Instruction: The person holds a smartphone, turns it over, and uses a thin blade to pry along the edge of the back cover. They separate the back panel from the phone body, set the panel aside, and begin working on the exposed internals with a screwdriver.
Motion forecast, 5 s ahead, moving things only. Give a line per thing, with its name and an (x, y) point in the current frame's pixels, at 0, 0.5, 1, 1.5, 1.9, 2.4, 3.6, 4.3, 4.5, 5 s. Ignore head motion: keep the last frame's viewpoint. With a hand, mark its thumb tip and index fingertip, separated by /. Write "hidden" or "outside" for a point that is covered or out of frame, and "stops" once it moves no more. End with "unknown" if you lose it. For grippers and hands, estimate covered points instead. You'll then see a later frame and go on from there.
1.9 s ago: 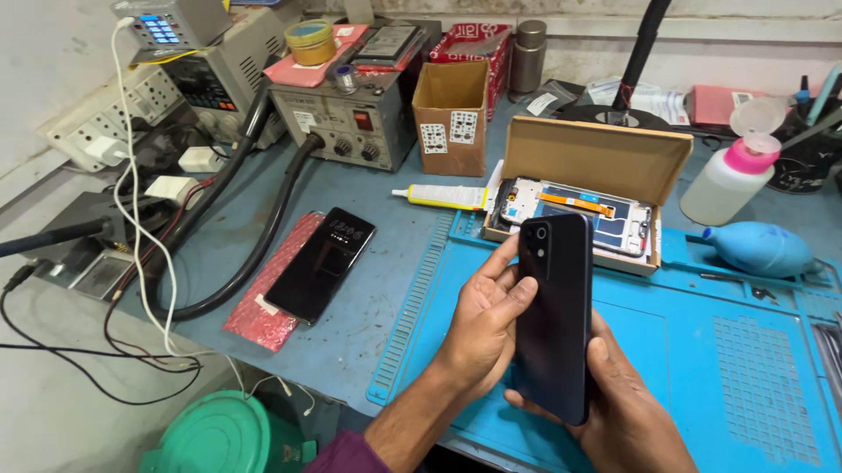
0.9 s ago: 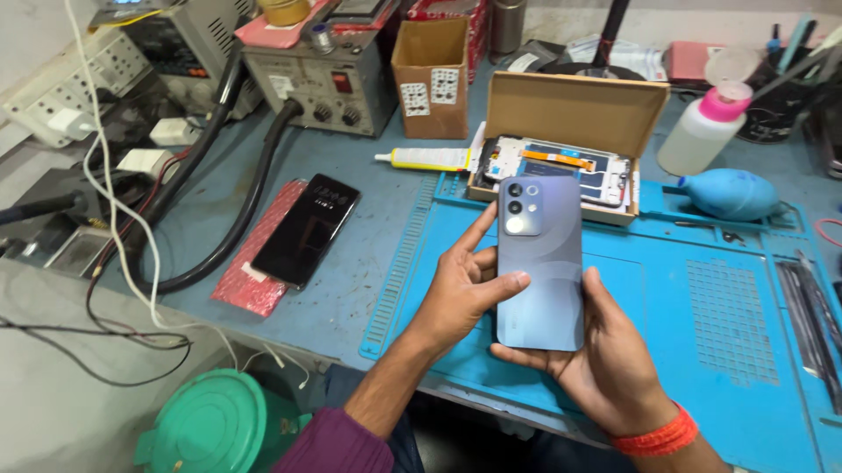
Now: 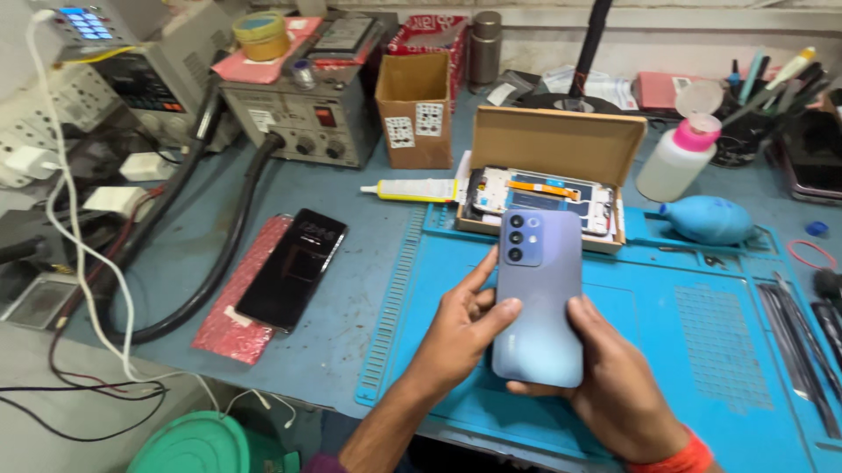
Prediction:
left hand: (516, 303)/(500, 244) (513, 283)/(509, 240) (517, 290)/(515, 245) (514, 287)/(513, 243) (514, 290)/(514, 248) (515, 300)/(511, 242) (531, 304)/(518, 235) (520, 288)/(523, 251) (518, 286)/(523, 255) (526, 304)/(525, 255)
right hand: (574, 303)/(531, 288) (559, 286)/(529, 274) (578, 279)/(546, 271) (568, 274)/(538, 264) (568, 280)/(539, 266) (564, 277)/(535, 265) (560, 281)/(548, 262) (558, 290)/(552, 260) (567, 288)/(559, 254) (580, 279)/(573, 249)

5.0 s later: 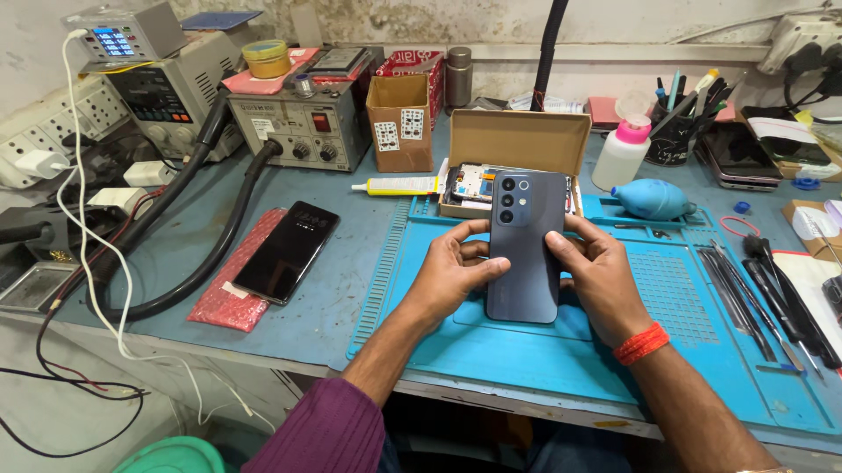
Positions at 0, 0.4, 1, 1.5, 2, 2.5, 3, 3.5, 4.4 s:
left hand: (505, 263)/(502, 226) (501, 249)/(505, 222) (506, 267)/(506, 221) (498, 248)/(503, 219) (501, 253)/(505, 220) (506, 254)/(504, 220) (502, 243)/(506, 218) (509, 258)/(506, 216) (507, 247)/(507, 213)
right hand: (550, 237)/(543, 217) (550, 239)/(543, 222) (542, 242)/(540, 220) (542, 242)/(539, 221) (544, 242)/(541, 217) (562, 247)/(549, 208) (556, 241)/(551, 210) (553, 239)/(549, 211) (571, 234)/(551, 210)

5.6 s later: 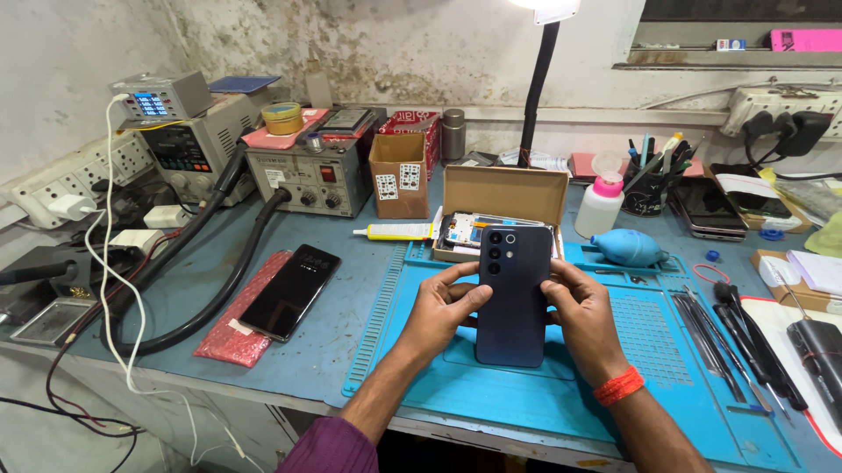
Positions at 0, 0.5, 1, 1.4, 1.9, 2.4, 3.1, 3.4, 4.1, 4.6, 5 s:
left hand: (489, 291)/(492, 263) (488, 289)/(492, 263) (489, 290)/(492, 263) (490, 289)/(493, 263) (494, 303)/(491, 264) (494, 303)/(492, 264) (489, 287)/(492, 262) (488, 286)/(491, 260) (490, 287)/(493, 260) (490, 289)/(493, 260) (502, 311)/(494, 264)

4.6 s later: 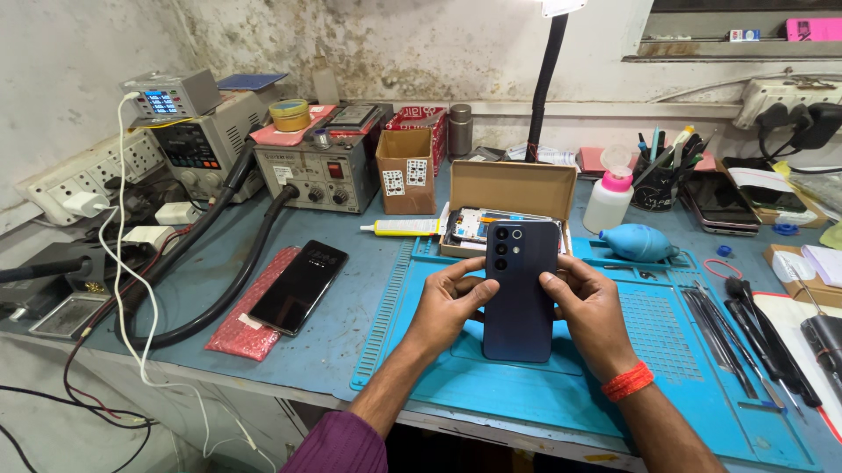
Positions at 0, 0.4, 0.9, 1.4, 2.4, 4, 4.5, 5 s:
dark blue smartphone: (520, 292) (522, 293) (518, 315) (525, 336) (537, 322) hidden hidden hidden
left hand: (496, 285)/(499, 256) (508, 307)/(500, 261) (495, 289)/(506, 286) (513, 326)/(502, 281) (517, 313)/(509, 271) unknown
right hand: (545, 276)/(538, 258) (540, 279)/(535, 264) (539, 283)/(522, 291) (534, 324)/(547, 283) (568, 317)/(564, 288) unknown

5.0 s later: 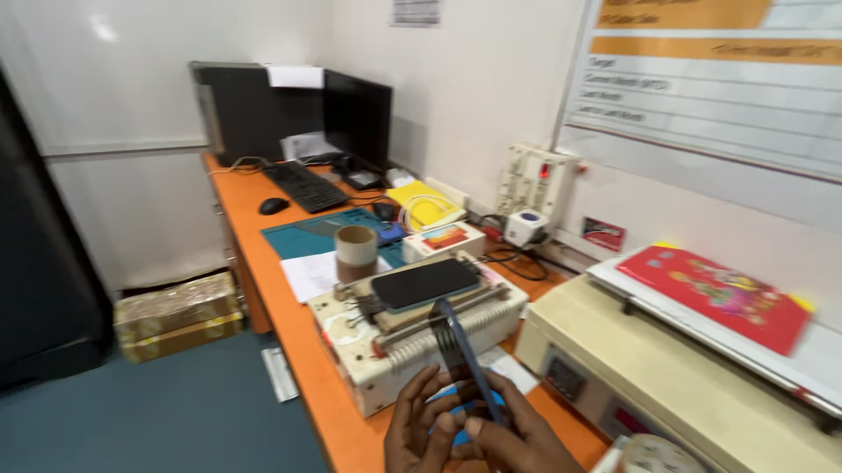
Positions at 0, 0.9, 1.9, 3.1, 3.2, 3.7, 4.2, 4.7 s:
dark blue smartphone: (467, 368) (491, 320) (513, 314) (489, 301) (481, 298) (446, 278) (439, 273) hidden
light turquoise smartphone: (424, 282) (441, 279) (437, 286) (433, 273) (422, 257) (428, 256) (409, 262) (417, 274)
left hand: (449, 406)/(430, 368) (445, 303)/(442, 268) (439, 304)/(444, 280) (432, 295)/(427, 260) (426, 282)/(420, 244) (429, 281)/(424, 236) (406, 287)/(400, 240) (415, 300)/(411, 252)
right hand: (476, 421)/(464, 378) (489, 328)/(485, 315) (524, 326)/(517, 329) (496, 313)/(494, 320) (484, 311)/(486, 319) (433, 281)/(445, 299) (418, 314)/(424, 287) (417, 307)/(430, 293)

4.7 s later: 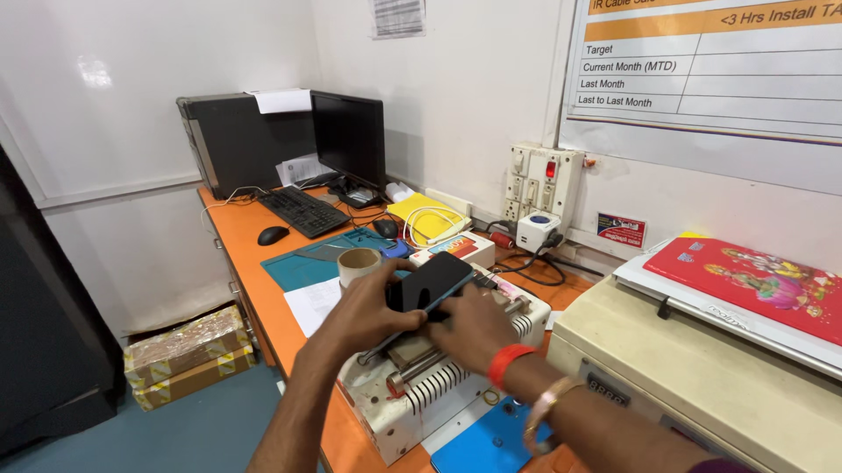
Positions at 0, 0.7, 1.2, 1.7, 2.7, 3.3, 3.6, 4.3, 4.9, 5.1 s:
light turquoise smartphone: (421, 293) (443, 293) (442, 295) (775, 337) hidden hidden hidden hidden hidden hidden
left hand: (421, 322)/(412, 270) (443, 321)/(431, 273) (442, 324)/(428, 273) (767, 368)/(775, 275) unknown
right hand: (424, 329)/(437, 311) (525, 298)/(530, 302) (519, 277)/(515, 256) outside unknown

